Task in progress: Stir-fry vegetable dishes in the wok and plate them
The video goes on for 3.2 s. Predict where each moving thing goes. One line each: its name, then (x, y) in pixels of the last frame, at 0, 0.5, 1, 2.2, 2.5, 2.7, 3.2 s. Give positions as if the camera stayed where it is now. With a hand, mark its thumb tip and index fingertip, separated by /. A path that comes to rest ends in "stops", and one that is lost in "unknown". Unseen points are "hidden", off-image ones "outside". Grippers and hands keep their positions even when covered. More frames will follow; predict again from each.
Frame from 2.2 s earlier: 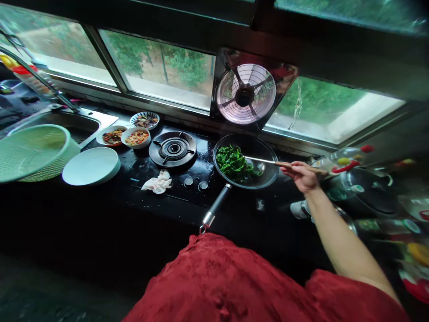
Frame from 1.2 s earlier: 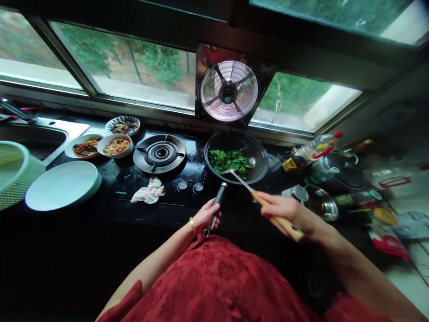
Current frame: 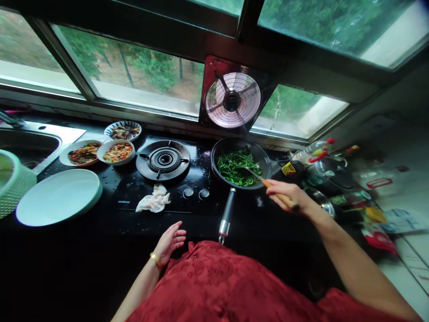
metal spatula with wooden handle: (265, 182) (250, 179) (272, 182) (281, 182) (275, 174) (273, 170) (269, 189)
leafy green vegetables: (238, 167) (242, 168) (248, 170) (248, 173) (235, 165) (230, 161) (230, 168)
left hand: (178, 226)/(181, 223) (181, 232)/(184, 228) (186, 243)/(187, 239) (181, 237)/(183, 232) (166, 235)/(168, 229) (161, 235)/(164, 230) (169, 226)/(172, 223)
right hand: (263, 194)/(258, 193) (256, 190)/(252, 191) (279, 195)/(274, 193) (297, 195)/(292, 194) unknown

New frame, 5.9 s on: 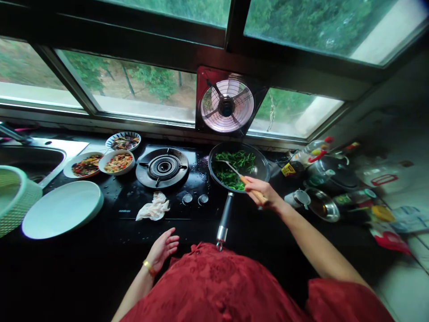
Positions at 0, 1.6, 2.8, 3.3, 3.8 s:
metal spatula with wooden handle: (243, 179) (283, 164) hidden (271, 172) (265, 187)
left hand: (171, 232)/(174, 230) (172, 243)/(174, 238) (167, 239)/(170, 233) (166, 243)/(169, 237) (171, 237)/(174, 233)
right hand: (253, 200)/(249, 202) (285, 162)/(288, 164) unknown

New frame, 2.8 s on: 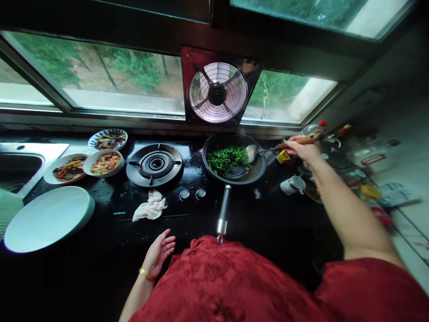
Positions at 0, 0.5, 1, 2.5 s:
metal spatula with wooden handle: hidden (266, 160) (261, 176) (239, 176)
left hand: (166, 235)/(169, 230) (165, 239)/(168, 233) (170, 233)/(172, 229) (27, 267)/(32, 265)

